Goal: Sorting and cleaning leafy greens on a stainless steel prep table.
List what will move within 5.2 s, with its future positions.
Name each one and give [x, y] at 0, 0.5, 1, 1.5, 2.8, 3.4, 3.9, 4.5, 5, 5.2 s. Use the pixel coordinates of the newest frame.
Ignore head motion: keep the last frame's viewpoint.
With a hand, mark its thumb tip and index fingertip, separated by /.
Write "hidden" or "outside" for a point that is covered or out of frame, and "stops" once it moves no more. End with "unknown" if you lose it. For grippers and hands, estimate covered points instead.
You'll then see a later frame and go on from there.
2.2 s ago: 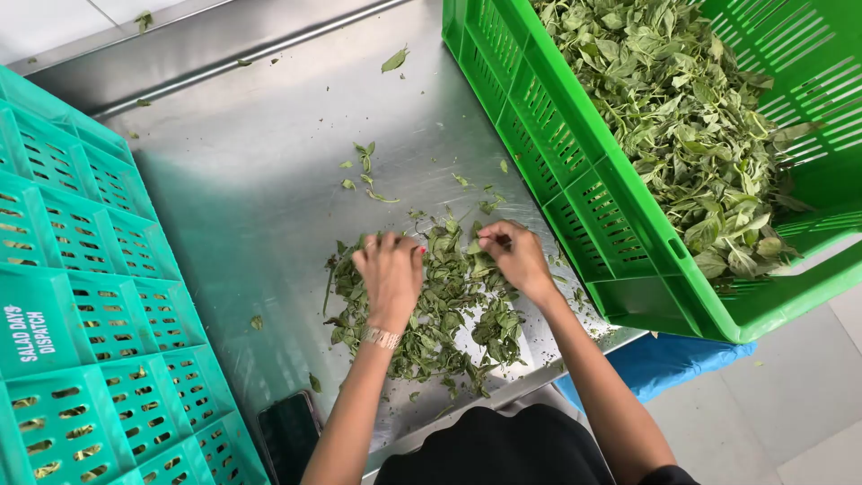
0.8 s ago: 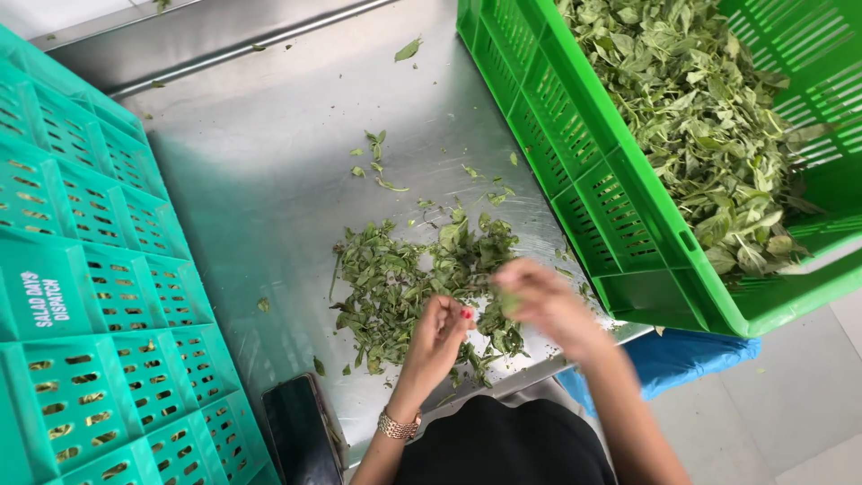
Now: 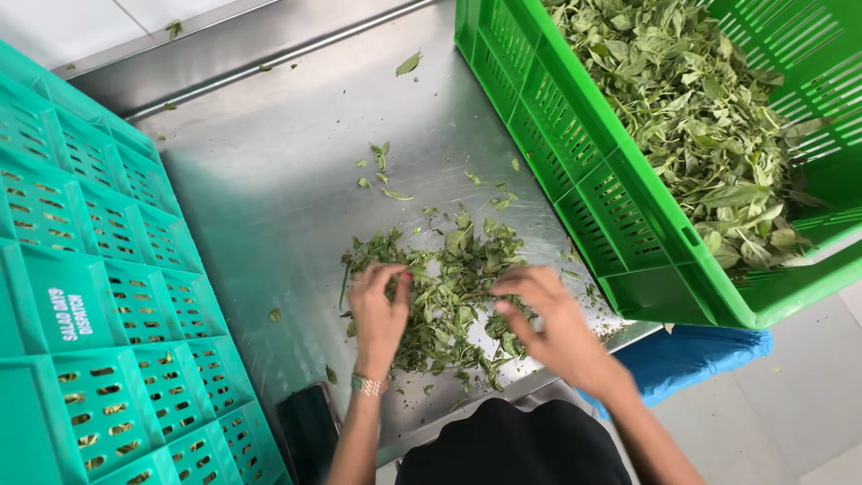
small basil sprig: hidden [459, 303] [452, 313] [525, 281] hidden hidden hidden hidden hidden hidden
broad basil leaf: hidden hidden hidden hidden hidden hidden [452, 299] [454, 304] [753, 180] hidden
left hand: [407, 278]/[406, 269] [455, 322]/[455, 322] [450, 328]/[438, 327] [431, 330]/[431, 329] [366, 286]/[366, 273] [374, 269]/[376, 264] [446, 310]/[450, 306] [440, 315]/[448, 311] [366, 324]/[367, 311] [417, 331]/[417, 314]
right hand: [498, 312]/[492, 292] [471, 296]/[463, 298] [452, 319]/[453, 304] [550, 283]/[540, 268] [718, 241]/[722, 240] [551, 282]/[549, 270] [459, 314]/[460, 302] [476, 302]/[470, 297] [754, 217]/[755, 206] [558, 293]/[549, 284]

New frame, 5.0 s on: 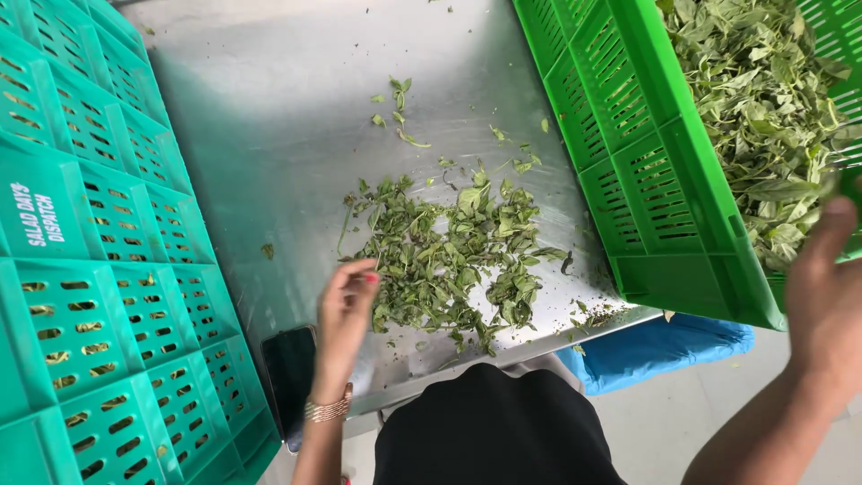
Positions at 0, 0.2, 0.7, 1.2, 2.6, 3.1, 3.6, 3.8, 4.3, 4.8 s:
pale green basil leaf: hidden hidden hidden [444, 281] [471, 271] [480, 278] hidden hidden hidden hidden
left hand: [374, 280]/[376, 266] [425, 292]/[426, 275] [428, 265]/[426, 256] [431, 272]/[441, 264] [459, 293]/[455, 271] [459, 292]/[458, 285] [410, 288]/[408, 272] [411, 288]/[409, 273] [401, 295]/[402, 278] [417, 291]/[416, 278]
right hand: [820, 223]/[821, 211] [589, 275]/[583, 264] [468, 286]/[467, 278] [465, 295]/[466, 277] [470, 293]/[469, 273] [504, 279]/[496, 265] unknown

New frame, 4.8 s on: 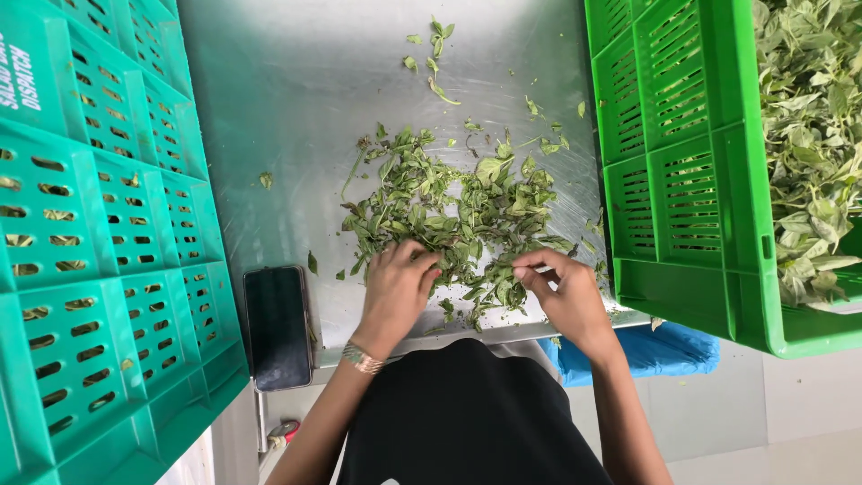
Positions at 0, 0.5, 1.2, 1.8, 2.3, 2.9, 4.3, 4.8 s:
small basil leaf: hidden [500, 285] [464, 263] hidden hidden hidden hidden hidden
left hand: [435, 272]/[437, 259] [441, 268]/[440, 262] [455, 265]/[457, 274] [442, 257]/[452, 253] [449, 263]/[458, 257] [517, 285]/[512, 278] [504, 297]/[501, 291] [510, 316]/[527, 310]
right hand: [518, 272]/[515, 261] [512, 274]/[502, 270] [473, 279]/[479, 265] outside [583, 291]/[582, 269] [554, 280]/[555, 268] [533, 295]/[532, 273] outside

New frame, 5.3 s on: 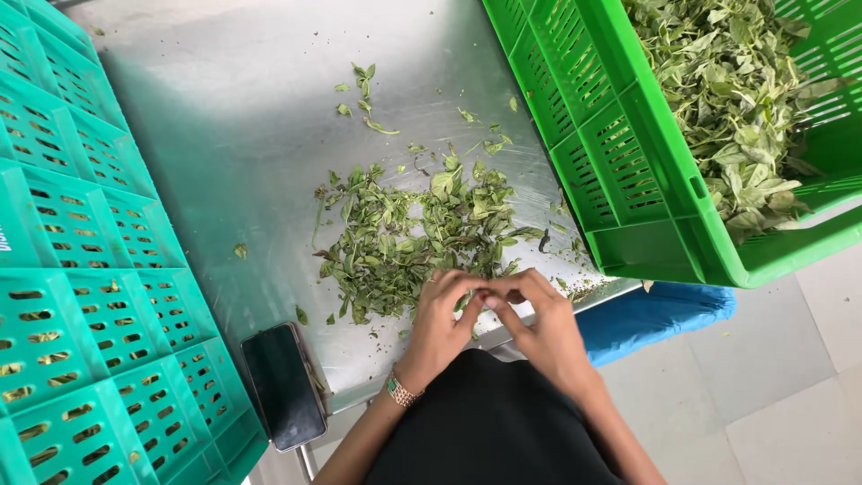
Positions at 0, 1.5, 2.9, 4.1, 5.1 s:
left hand: [480, 298]/[484, 287] [462, 316]/[459, 311] [404, 293]/[405, 287] [412, 311]/[411, 308] [354, 268]/[345, 261]
right hand: [493, 302]/[499, 284] [481, 311]/[483, 309] [442, 316]/[433, 309] [450, 298]/[442, 297] [763, 198]/[779, 190]

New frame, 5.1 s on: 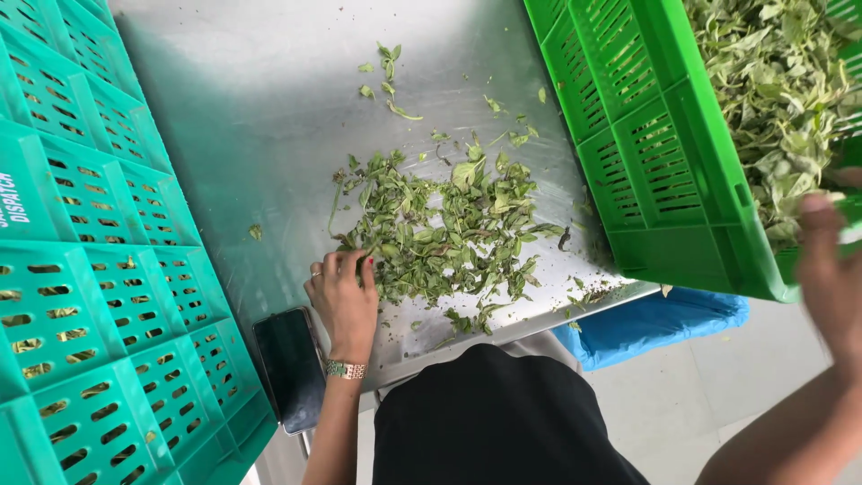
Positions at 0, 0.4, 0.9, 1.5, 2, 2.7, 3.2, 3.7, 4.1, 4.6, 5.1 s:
small bunch of basil leaves: hidden hidden hidden [432, 252] [473, 226] [528, 191] [495, 178] [505, 177] [686, 221] hidden hidden
basil sprig with pointed leaves: [389, 58] [389, 58] [389, 58] [389, 58] [389, 58] [389, 58] [389, 58] [389, 58] [389, 58] [422, 49] [540, 167]
left hand: [369, 261]/[360, 254] [398, 270]/[391, 267] [402, 254]/[395, 244] [419, 265]/[416, 261] [437, 286]/[432, 273] [427, 288]/[426, 275] [421, 285]/[421, 274] [415, 276]/[414, 265] [395, 151]/[397, 144] [406, 50]/[416, 43] [514, 175]/[514, 167]
right hand: [811, 215]/[827, 207] [454, 256]/[445, 246] [444, 250]/[439, 238] [449, 272]/[446, 257] [492, 191]/[486, 180] [524, 168]/[519, 173] [487, 182]/[486, 172] [483, 187]/[488, 185] [655, 229]/[658, 223] outside [543, 206]/[553, 183]

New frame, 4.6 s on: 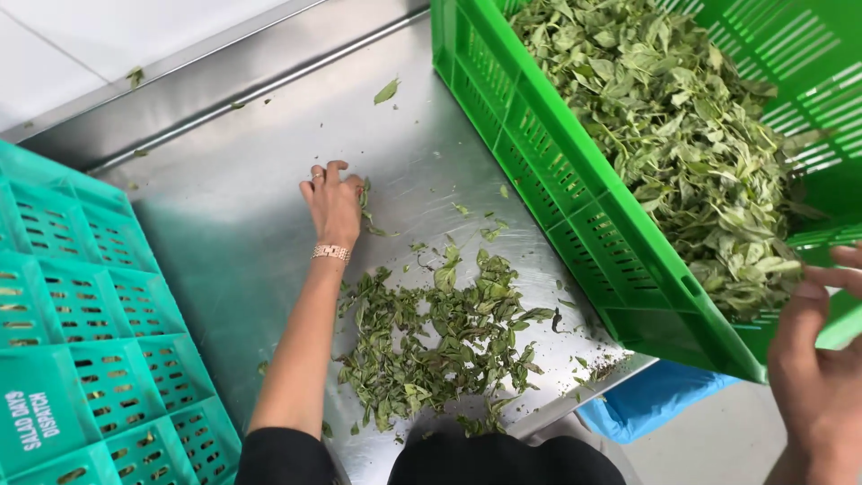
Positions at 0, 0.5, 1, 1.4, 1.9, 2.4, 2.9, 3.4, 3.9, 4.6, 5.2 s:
basil sprig with pointed leaves: [364, 193] [462, 322] [789, 299] hidden hidden hidden hidden hidden hidden hidden hidden
left hand: [351, 193]/[359, 186] [447, 325]/[447, 316] [452, 448]/[457, 428] [458, 475]/[461, 448] [432, 477]/[431, 450] [344, 382]/[341, 372] [336, 351]/[332, 346] [378, 373]/[382, 363] [343, 396]/[333, 371] [360, 461]/[355, 440] [370, 443]/[375, 424]
right hand: [798, 291]/[802, 283] [479, 350]/[485, 326] [764, 365]/[781, 356] [469, 333]/[459, 326] [438, 269]/[441, 264] [423, 294]/[414, 281] [408, 330]/[401, 329] [383, 355]/[387, 357] [427, 343]/[430, 341] [402, 434]/[397, 430] [399, 427]/[394, 427]

